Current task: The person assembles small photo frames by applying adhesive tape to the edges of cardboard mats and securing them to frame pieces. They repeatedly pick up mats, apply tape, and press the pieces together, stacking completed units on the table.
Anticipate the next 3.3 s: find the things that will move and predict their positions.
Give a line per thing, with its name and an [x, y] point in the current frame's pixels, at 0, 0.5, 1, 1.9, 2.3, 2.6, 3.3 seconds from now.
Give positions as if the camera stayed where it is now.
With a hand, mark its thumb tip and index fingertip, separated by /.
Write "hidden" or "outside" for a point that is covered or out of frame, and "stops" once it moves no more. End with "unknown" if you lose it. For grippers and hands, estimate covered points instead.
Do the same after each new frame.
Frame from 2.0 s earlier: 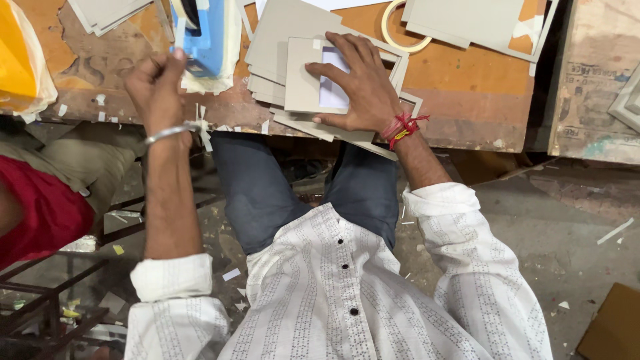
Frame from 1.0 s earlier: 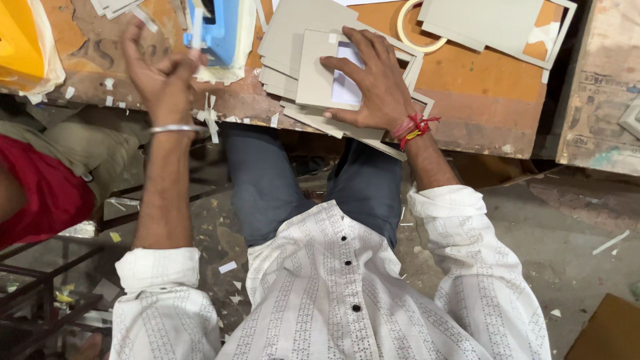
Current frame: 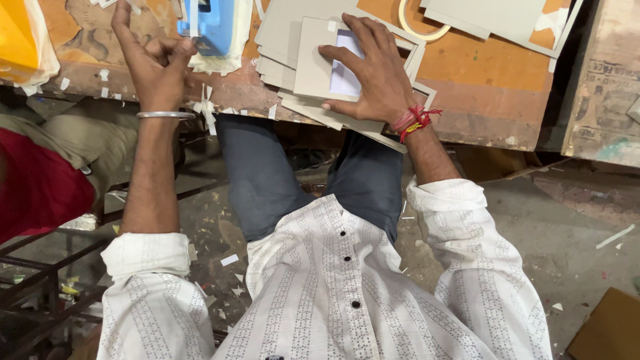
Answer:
folded grey cardboard frame with window: [335, 59] [334, 57] [332, 58] [334, 59] [334, 62] [339, 95] [347, 131]
short strip of white tape: hidden hidden [140, 39] [275, 83] [260, 67] [258, 88] [281, 113]
short strip of white tape: [194, 24] [192, 36] [191, 49] [312, 89] [313, 89] [320, 115] hidden
left hand: [189, 49]/[127, 12] [164, 35]/outside [192, 68]/[132, 41] [312, 98]/[273, 79] [313, 102]/[267, 72] [311, 123]/[250, 90] [323, 120]/[278, 99]
right hand: [327, 107]/[325, 51] [325, 106]/[324, 50] [326, 105]/[324, 50] [329, 103]/[326, 52] [329, 104]/[326, 53] [332, 144]/[332, 83] [331, 174]/[350, 129]

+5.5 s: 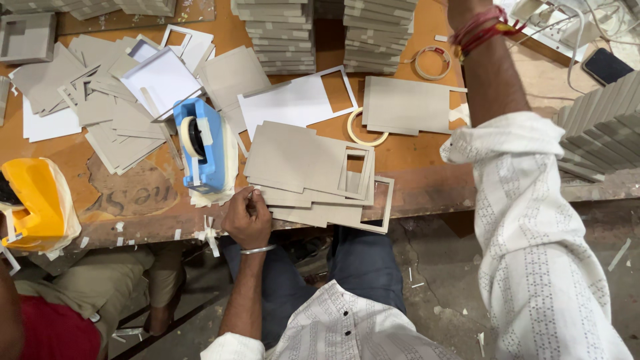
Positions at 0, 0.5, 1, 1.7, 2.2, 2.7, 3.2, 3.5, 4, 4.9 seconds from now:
pile of grey cardboard mats: [315, 203] [315, 203] [315, 203] [315, 203] [315, 203] [315, 203] [315, 203] [315, 203] [307, 200] [290, 170]
short strip of white tape: [256, 192] [255, 192] [256, 192] [258, 195] [257, 193] [240, 187] [227, 188] [225, 192] [232, 197] [225, 200]
left hand: [254, 190]/[251, 189] [254, 189]/[250, 188] [255, 190]/[251, 189] [255, 193]/[252, 193] [255, 193]/[252, 192] [253, 187]/[236, 182] [247, 189]/[224, 181] [246, 194]/[224, 187] [246, 205]/[232, 199] [253, 203]/[223, 195]

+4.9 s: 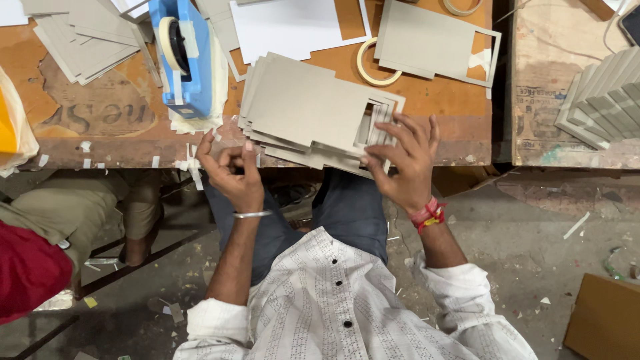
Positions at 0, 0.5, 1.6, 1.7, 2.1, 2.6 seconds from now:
flat grey cardboard mat with window: [315, 107] [331, 157] [365, 212] [372, 204] [344, 121] [330, 97]
short strip of white tape: [216, 136] [249, 119] [338, 153] [340, 152] [266, 124] [277, 112]
left hand: [249, 143]/[214, 130] [295, 157]/[244, 120] [330, 226]/[332, 152] [340, 228]/[333, 153] [311, 178]/[264, 124] [304, 140]/[267, 105]
right hand: [362, 160]/[369, 158] [364, 186]/[378, 155] [406, 185]/[397, 162] [401, 158]/[403, 141] [359, 103]/[343, 118] [324, 105]/[312, 119]

